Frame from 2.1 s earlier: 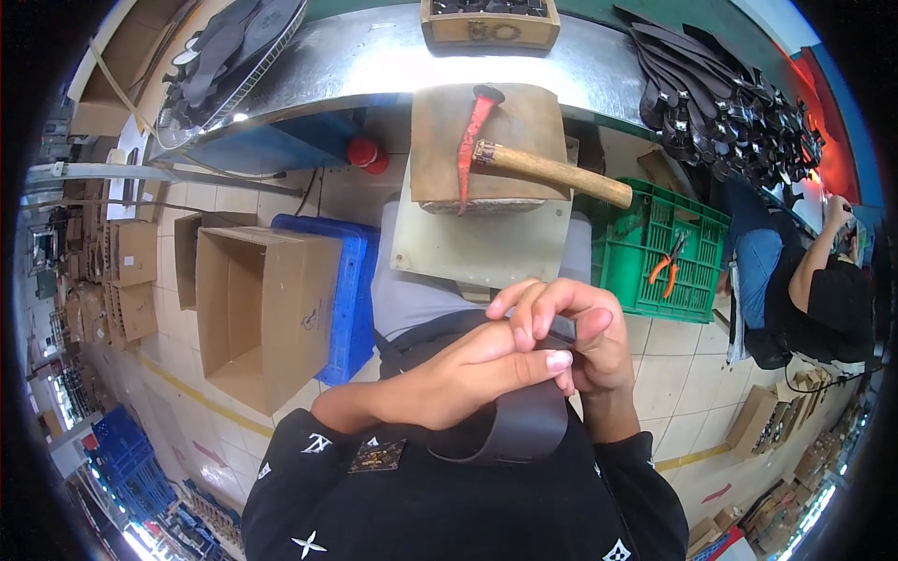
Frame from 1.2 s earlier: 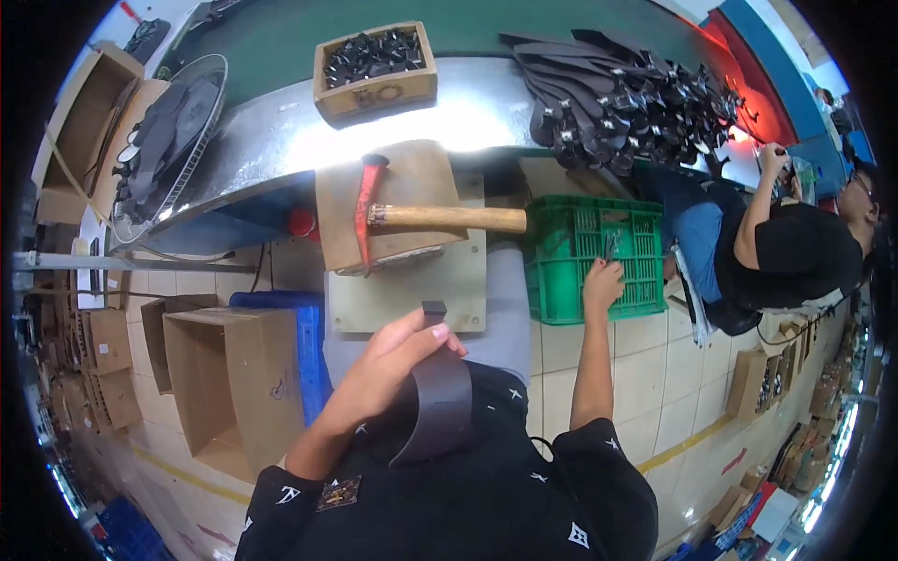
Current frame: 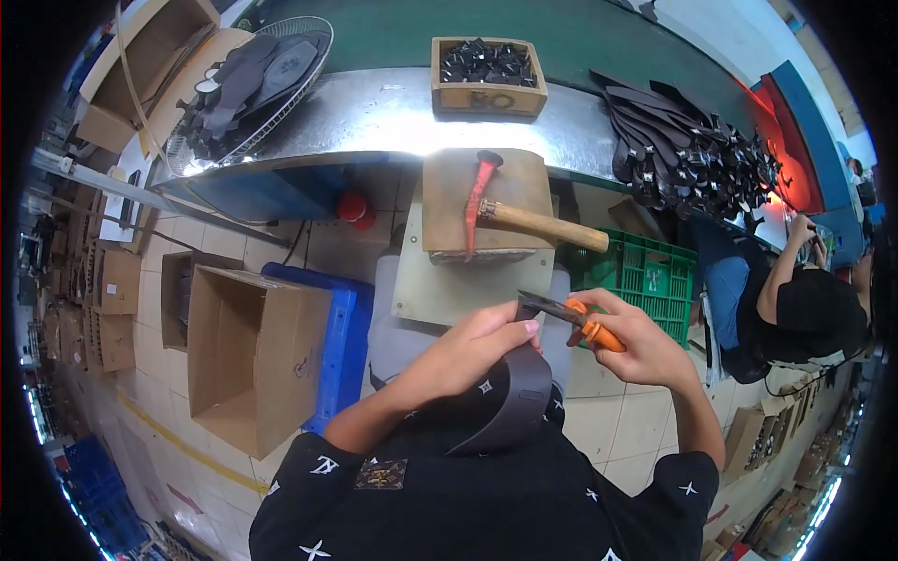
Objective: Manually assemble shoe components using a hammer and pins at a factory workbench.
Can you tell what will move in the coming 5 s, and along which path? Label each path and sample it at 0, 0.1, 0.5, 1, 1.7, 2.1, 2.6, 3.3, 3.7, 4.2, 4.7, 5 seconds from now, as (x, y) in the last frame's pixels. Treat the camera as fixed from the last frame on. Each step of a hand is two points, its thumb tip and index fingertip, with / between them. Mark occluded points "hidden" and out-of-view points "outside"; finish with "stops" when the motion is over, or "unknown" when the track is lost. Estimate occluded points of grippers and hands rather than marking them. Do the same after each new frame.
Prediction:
orange-handled pliers: (575, 318) (576, 317) (578, 320) (582, 328) (653, 293) (627, 313) stops
black heeled shoe sole: (521, 393) (523, 390) (513, 392) (505, 395) (517, 410) (518, 427) (526, 427) (514, 473) (518, 443) (220, 93) hidden hidden
left hand: (533, 324)/(534, 345) (533, 321)/(532, 343) (537, 324)/(536, 346) (538, 328)/(537, 353) (539, 345)/(544, 369) (553, 367)/(554, 393) (565, 361)/(561, 389) (565, 442)/(558, 467) (558, 399)/(558, 425) (146, 137)/(135, 148) (308, 147)/(304, 128) (534, 163)/(513, 58)
right hand: (602, 353)/(582, 344) (602, 353)/(582, 343) (605, 354)/(595, 350) (608, 361)/(599, 355) (645, 307)/(639, 306) (633, 311)/(639, 302) (643, 323)/(636, 268) (587, 447)/(565, 400) (589, 398)/(539, 355) (649, 272)/(630, 285) (698, 101)/(711, 99) (673, 49)/(664, 68)

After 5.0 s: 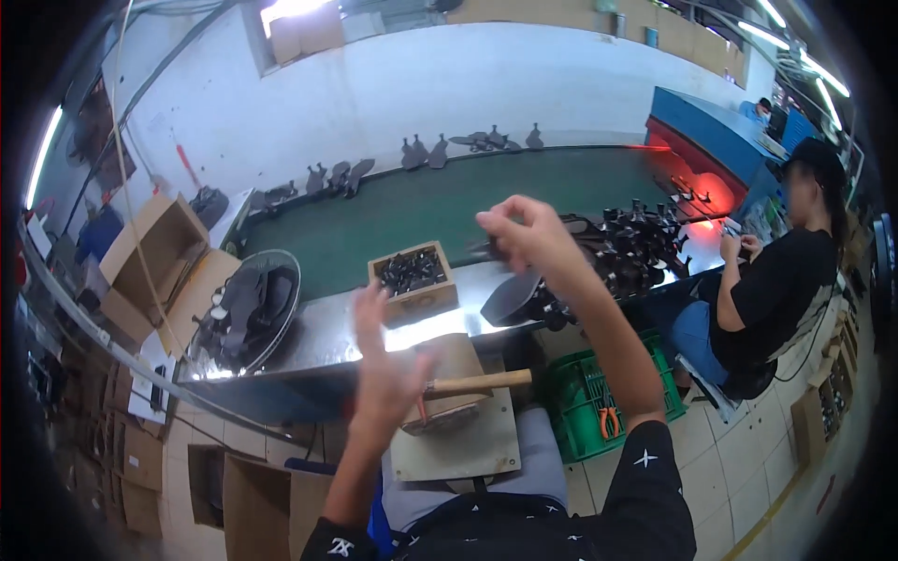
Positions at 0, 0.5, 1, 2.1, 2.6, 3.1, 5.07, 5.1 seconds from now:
red-headed hammer with wooden handle: (460, 384) (460, 384) (538, 410) (572, 419) (549, 328) (517, 367) (463, 339) (465, 343)
black heeled shoe sole: (502, 250) (387, 385) (434, 387) (434, 388) (434, 388) (434, 388) (461, 413) (461, 412)
small black heel tip with pin: hidden hidden hidden hidden (477, 349) (459, 399) (427, 357) (427, 356)
left hand: (429, 348)/(385, 293) (404, 378)/(391, 367) (427, 370)/(409, 341) (411, 267)/(406, 261) (470, 359)/(466, 353) (452, 411)/(456, 405) (436, 364)/(434, 352) (436, 365)/(435, 354)
right hand: (481, 223)/(494, 231) (462, 412)/(481, 328) (545, 432)/(553, 426) (552, 431)/(547, 436) (505, 365)/(505, 337) (465, 408)/(462, 387) (463, 365)/(458, 345) (470, 370)/(464, 348)

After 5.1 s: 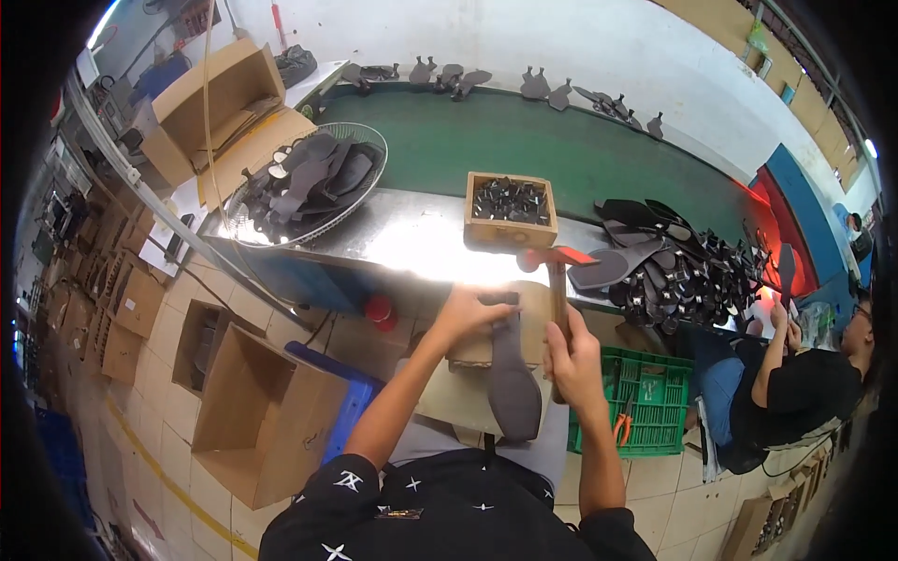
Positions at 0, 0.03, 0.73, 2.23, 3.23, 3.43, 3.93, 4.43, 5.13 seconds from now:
red-headed hammer with wooden handle: (558, 297) (559, 303) (578, 321) (534, 352) stops
black heeled shoe sole: (511, 367) (512, 367) (510, 371) (496, 498) (469, 535) (480, 535) (470, 445) (321, 168) hidden
small black heel tip with pin: (502, 297) (503, 297) (503, 302) (529, 444) (535, 499) (534, 487) (481, 377) hidden hidden
left hand: (509, 309)/(511, 295) (509, 309)/(512, 298) (508, 327)/(489, 261) (521, 465)/(528, 466) (504, 522)/(508, 518) (506, 515)/(507, 507) (474, 402)/(472, 399) (282, 199)/(260, 192) (444, 232)/(479, 218)
right hand: (550, 325)/(550, 301) (555, 334)/(556, 307) (574, 359)/(580, 324) (532, 457)/(511, 426) (529, 505)/(522, 481) (539, 501)/(519, 467) (576, 409)/(581, 417) (678, 262)/(683, 257) (539, 301)/(505, 279)

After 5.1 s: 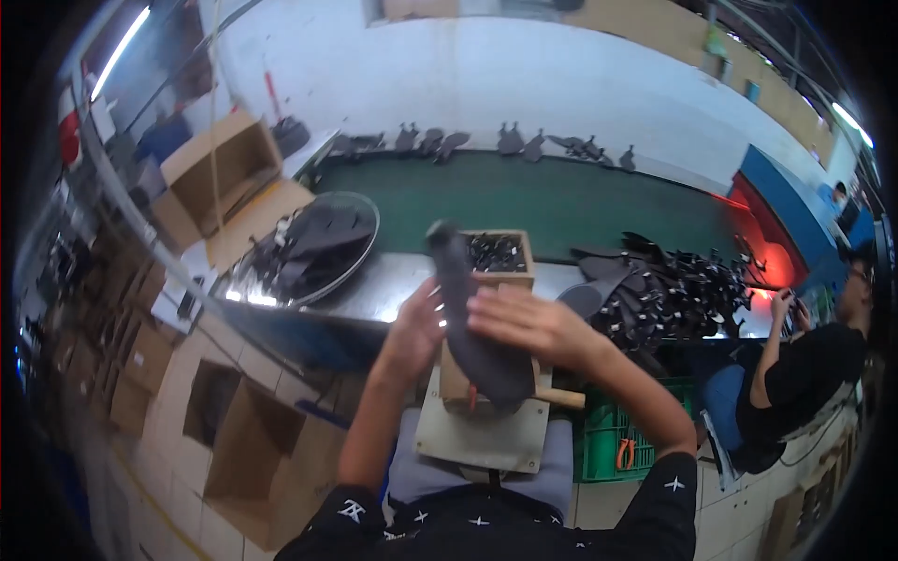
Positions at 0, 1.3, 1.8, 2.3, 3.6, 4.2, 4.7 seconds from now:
red-headed hammer with wooden handle: (540, 394) (604, 446) (600, 355) (571, 355) (508, 334) (518, 359) (510, 357)
black heeled shoe sole: (477, 325) (482, 395) (482, 395) (482, 395) (494, 409) stops
small black heel tip with pin: hidden hidden (541, 353) (522, 358) (483, 344) (484, 348) hidden
left hand: (421, 285)/(453, 272) (472, 254)/(477, 244) (528, 352)/(528, 325) (485, 334)/(462, 301) (494, 355)/(492, 340) (494, 358)/(494, 346) (491, 370)/(462, 310)
right hand: (509, 335)/(475, 319) (588, 444)/(584, 439) (561, 363)/(556, 352) (526, 370)/(528, 362) (507, 349)/(504, 333) (525, 387)/(531, 347) (520, 381)/(527, 347)

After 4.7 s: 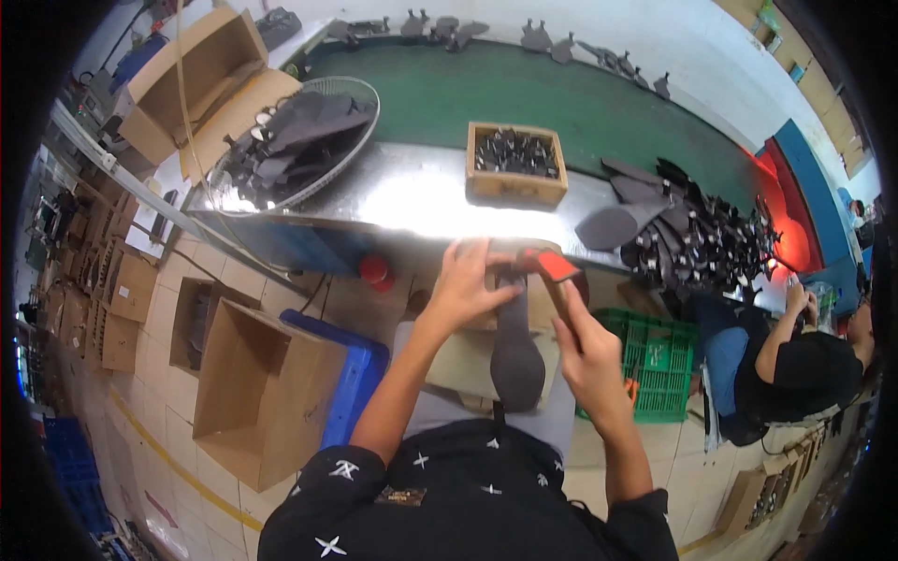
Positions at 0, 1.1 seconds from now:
red-headed hammer with wooden handle: (558, 296) (508, 313)
black heeled shoe sole: (515, 345) (515, 482)
left hand: (512, 293)/(485, 219) (524, 445)/(522, 439)
right hand: (558, 321)/(574, 281) (541, 429)/(516, 396)

